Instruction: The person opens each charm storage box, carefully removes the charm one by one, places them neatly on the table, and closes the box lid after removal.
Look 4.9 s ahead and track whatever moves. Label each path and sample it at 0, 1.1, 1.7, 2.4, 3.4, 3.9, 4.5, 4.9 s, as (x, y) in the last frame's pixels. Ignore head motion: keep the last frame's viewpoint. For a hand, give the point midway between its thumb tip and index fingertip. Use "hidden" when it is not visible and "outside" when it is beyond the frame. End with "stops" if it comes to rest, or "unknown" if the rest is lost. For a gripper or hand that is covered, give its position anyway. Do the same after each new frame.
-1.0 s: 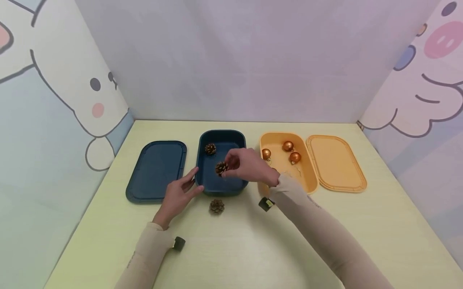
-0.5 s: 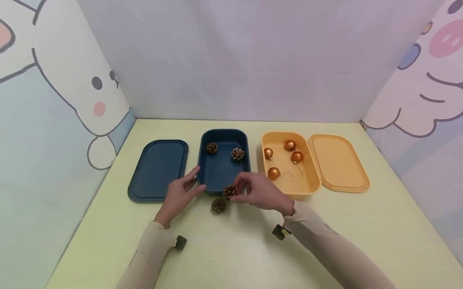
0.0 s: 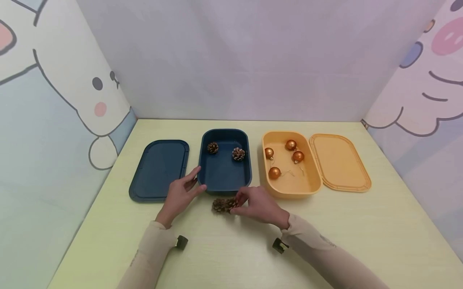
right hand: (233, 211) (237, 210) (236, 210) (242, 211) (235, 156) (233, 150) (236, 154) (236, 155)

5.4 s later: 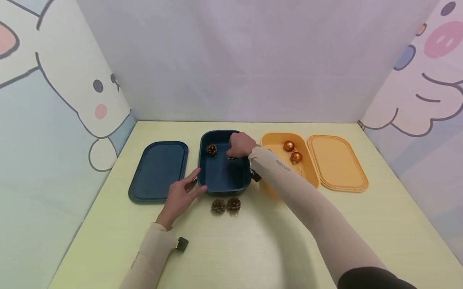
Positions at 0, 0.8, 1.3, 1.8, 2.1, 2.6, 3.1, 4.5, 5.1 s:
white-tipped pine cone charm: (233, 155) (229, 153) (234, 158) (238, 165) (242, 171) (243, 183) (250, 197) (250, 203) (248, 205)
right hand: (231, 153) (225, 151) (231, 159) (237, 165) (241, 171) (242, 185) (247, 202) (250, 206) (251, 207)

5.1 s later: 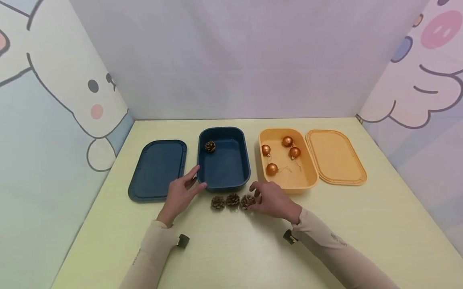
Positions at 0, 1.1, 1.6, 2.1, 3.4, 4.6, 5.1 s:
right hand: (250, 204) (249, 197) (241, 185) (232, 171) (207, 139) (208, 148) (209, 151)

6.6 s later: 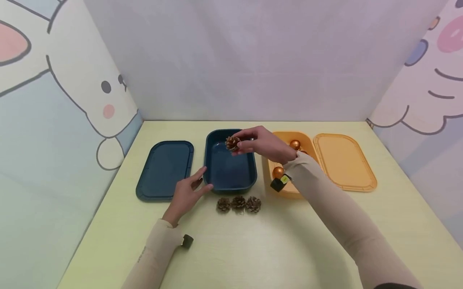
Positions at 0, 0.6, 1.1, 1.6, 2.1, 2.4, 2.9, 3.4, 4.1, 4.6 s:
brown pine cone charm: (232, 144) (250, 157) (257, 170) (262, 184) (267, 195) (269, 200) (270, 204) (269, 206) (268, 208) (266, 209)
right hand: (233, 142) (254, 158) (259, 170) (262, 187) (267, 199) (269, 206) (269, 211) (269, 213) (270, 212) (275, 210)

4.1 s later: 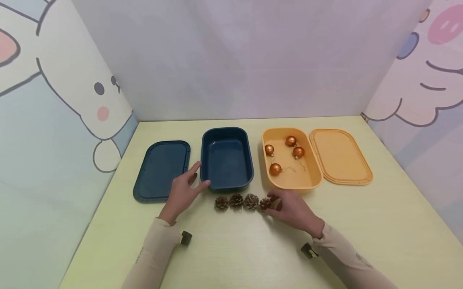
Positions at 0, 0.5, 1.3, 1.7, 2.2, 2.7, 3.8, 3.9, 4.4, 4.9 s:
shiny orange ball charm: (275, 169) (275, 169) (275, 169) (275, 169) (275, 170) (275, 170) (291, 164) (294, 167) (296, 183) (283, 205)
left hand: (204, 173) (234, 162) (275, 171) (276, 174) stops
right hand: (268, 209) (272, 207) (280, 157) (276, 163) (275, 169) (274, 170) (290, 166) (294, 168) (295, 188) (288, 208)

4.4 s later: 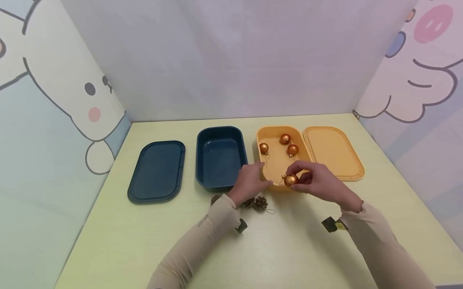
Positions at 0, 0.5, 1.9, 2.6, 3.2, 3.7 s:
shiny orange ball charm: (291, 180) (279, 202) (279, 211) (277, 207) stops
right hand: (291, 185) (284, 205) (278, 218) (276, 212) (279, 208) (281, 197)

